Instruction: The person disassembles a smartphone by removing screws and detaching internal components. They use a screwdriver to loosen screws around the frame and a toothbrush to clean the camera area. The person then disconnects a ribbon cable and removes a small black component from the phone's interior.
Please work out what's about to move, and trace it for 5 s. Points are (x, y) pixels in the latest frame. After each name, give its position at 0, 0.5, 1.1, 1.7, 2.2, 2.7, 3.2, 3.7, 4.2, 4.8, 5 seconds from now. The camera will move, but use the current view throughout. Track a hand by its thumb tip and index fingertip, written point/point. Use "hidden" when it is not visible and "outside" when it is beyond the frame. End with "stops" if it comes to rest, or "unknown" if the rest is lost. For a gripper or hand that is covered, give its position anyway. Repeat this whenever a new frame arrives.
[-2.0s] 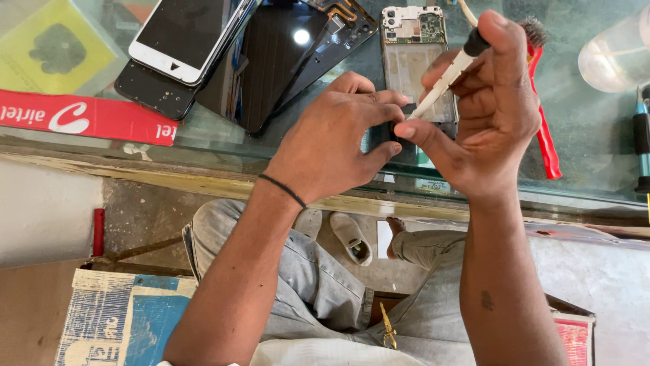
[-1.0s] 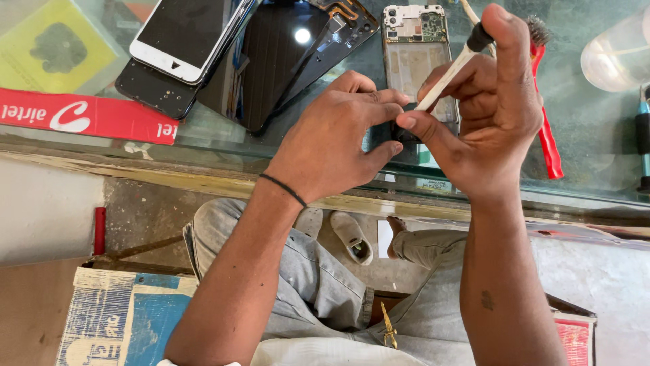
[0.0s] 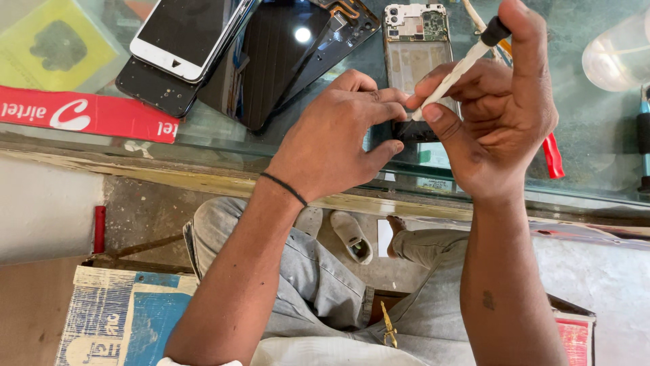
white screwdriver with black cap: (456, 75) (457, 74) (472, 70) (488, 65) (412, 262) (381, 244) (379, 246) (378, 245) (376, 243) (526, 151) (515, 119)
small black plastic phone cover: (418, 131) (418, 131) (418, 131) (418, 131) (418, 131) (418, 131) (421, 131) (430, 109) (399, 113) (361, 117) (361, 117)
left hand: (399, 151)/(398, 122) (398, 149)/(399, 120) (398, 152)/(397, 120) (398, 134)/(389, 122) (317, 54)/(326, 45) (413, 143)/(412, 117) (405, 141)/(402, 121) (416, 111)/(412, 98) (340, 134)/(335, 123) (327, 128)/(325, 114) (372, 108)/(366, 96)
right hand: (424, 101)/(516, 1) (424, 102)/(518, 6) (438, 97)/(545, 14) (447, 94)/(572, 20) (402, 275)/(441, 243) (373, 260)/(390, 222) (370, 258)/(388, 220) (370, 257)/(386, 220) (370, 256)/(391, 216) (502, 181)/(530, 156) (502, 138)/(517, 117)

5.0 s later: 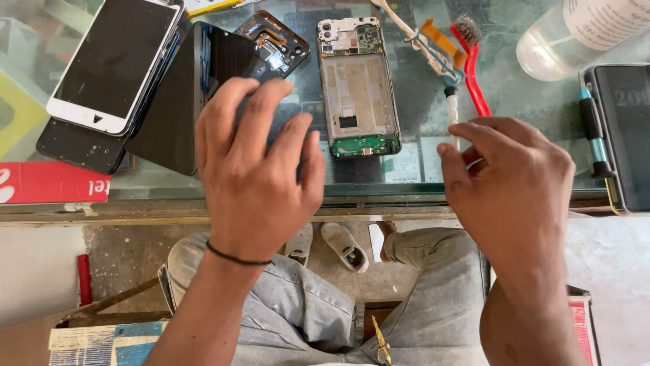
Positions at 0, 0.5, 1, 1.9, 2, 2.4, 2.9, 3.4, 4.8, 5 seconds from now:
white screwdriver with black cap: (454, 127) (453, 91) stops
orange ribbon cable: (441, 43) (436, 34) (462, 6) (388, 92) (388, 95) (380, 85) (376, 83) (379, 84) (376, 93) (373, 90)
left hand: (307, 137)/(298, 125) (335, 119)/(317, 111) (339, 118)/(319, 101) (397, 73)/(395, 48) (400, 76)/(396, 53) (391, 57)/(385, 41) (392, 52)/(386, 36) (396, 54)/(386, 46) (394, 54)/(371, 57) (387, 47)/(378, 49)
right hand: (447, 147)/(456, 124) (467, 17)/(477, 2) (479, 17)/(475, 4) (402, 175)/(409, 160) (403, 177)/(414, 162) (376, 123)/(399, 88) (379, 125)/(392, 115) (387, 108)/(393, 88) (387, 148)/(388, 124) (386, 145)/(387, 122)

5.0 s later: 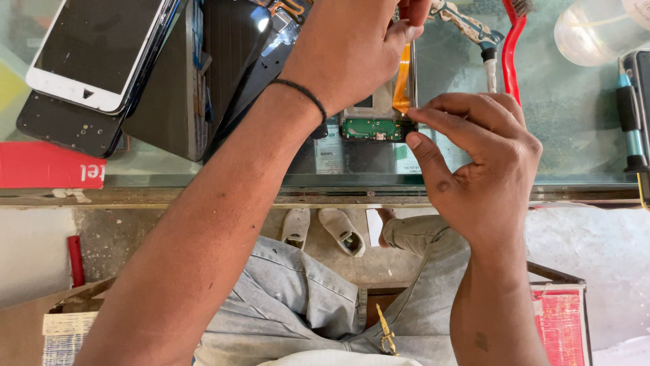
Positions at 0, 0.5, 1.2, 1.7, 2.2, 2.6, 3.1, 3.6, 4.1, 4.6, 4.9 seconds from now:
left hand: (416, 24)/(406, 25) (414, 23)/(397, 33) (422, 64)/(410, 29) (404, 109)/(415, 47) (402, 103)/(414, 49) (404, 105)/(413, 49) (404, 103)/(417, 44) (394, 92)/(409, 45) (397, 86)/(411, 46) (404, 111)/(416, 54) (403, 115)/(421, 54)
right hand: (411, 135)/(416, 110) (408, 134)/(415, 114) (420, 130)/(415, 116) (417, 132)/(418, 113) (418, 132)/(423, 116) (415, 134)/(420, 120) (414, 130)/(419, 117) (411, 133)/(417, 112) (388, 134)/(413, 112) (385, 136)/(414, 117) (382, 136)/(428, 113)

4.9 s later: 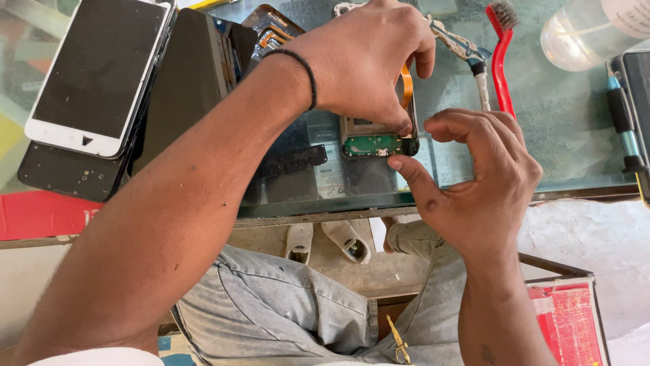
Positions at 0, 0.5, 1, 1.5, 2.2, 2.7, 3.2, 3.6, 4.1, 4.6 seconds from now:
orange ribbon cable: (407, 86) (406, 85) (402, 81) (407, 84) (407, 85) (404, 111) (436, 11) (436, 38) (419, 86) (441, 47)
left hand: (401, 130)/(414, 70) (402, 127)/(413, 68) (414, 107)/(422, 56) (408, 125)/(423, 64) (405, 137)/(424, 73) (408, 115)/(429, 74) outside (438, 15)/(422, 8) (459, 59)/(484, 47) (437, 21)/(436, 20)
right hand: (384, 157)/(428, 132) (387, 159)/(408, 133) (383, 158)/(409, 132) (381, 153)/(412, 133) (377, 157)/(412, 136) (378, 153)/(430, 144) (405, 142)/(445, 129) (449, 33)/(467, 14) (447, 39)/(500, 19) (446, 56)/(465, 51)

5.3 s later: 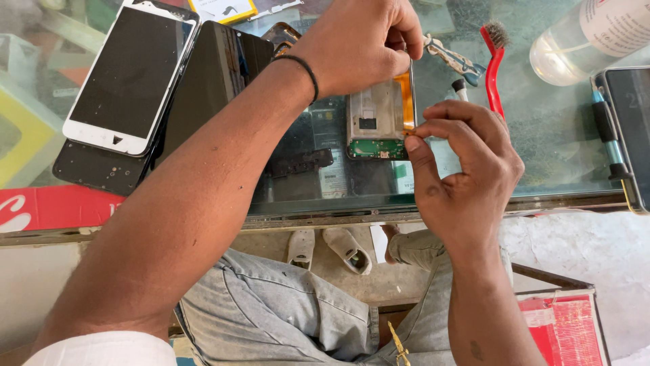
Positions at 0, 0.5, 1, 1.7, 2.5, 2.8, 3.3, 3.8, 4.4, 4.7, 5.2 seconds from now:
left hand: (399, 57)/(410, 55) (395, 55)/(399, 52) (400, 56)/(398, 56) (400, 55)/(397, 56) (395, 54)/(393, 52) (391, 53)/(388, 53) (393, 47)/(388, 50) (393, 50)/(396, 53) (389, 48)/(395, 51) (382, 47)/(394, 53) (385, 44)/(391, 45)
right hand: (412, 135)/(422, 133) (409, 130)/(420, 127) (415, 134)/(423, 128) (406, 137)/(416, 127) (406, 135)/(410, 126) (406, 135)/(411, 126) (412, 129)/(415, 122) (412, 129)/(415, 122) (419, 126)/(424, 127) (420, 125)/(427, 127) (421, 122)/(427, 122)

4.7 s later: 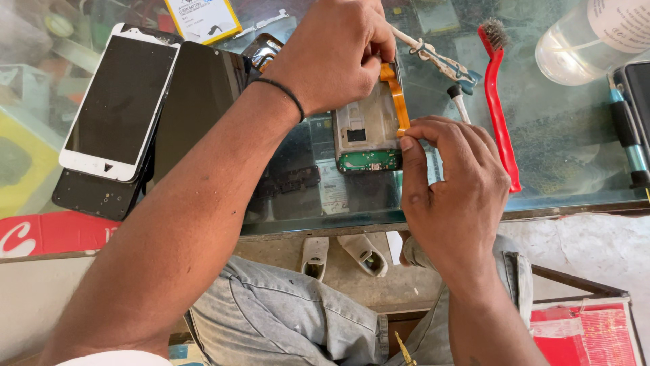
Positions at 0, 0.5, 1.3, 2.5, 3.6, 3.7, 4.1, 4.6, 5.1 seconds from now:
left hand: (372, 54)/(385, 59) (375, 50)/(382, 52) (376, 55)/(376, 59) (381, 57)/(386, 56) (378, 62)/(369, 62) (377, 58)/(368, 62) (367, 57)/(381, 61) (378, 56)/(391, 56) (375, 52)/(386, 54)
right hand: (411, 138)/(417, 139) (411, 135)/(416, 135) (402, 139)/(405, 130) (402, 138)/(406, 127) (398, 138)/(399, 130) (398, 138)/(399, 130) (399, 140)/(403, 133) (405, 130)/(408, 122) (413, 127)/(414, 118)

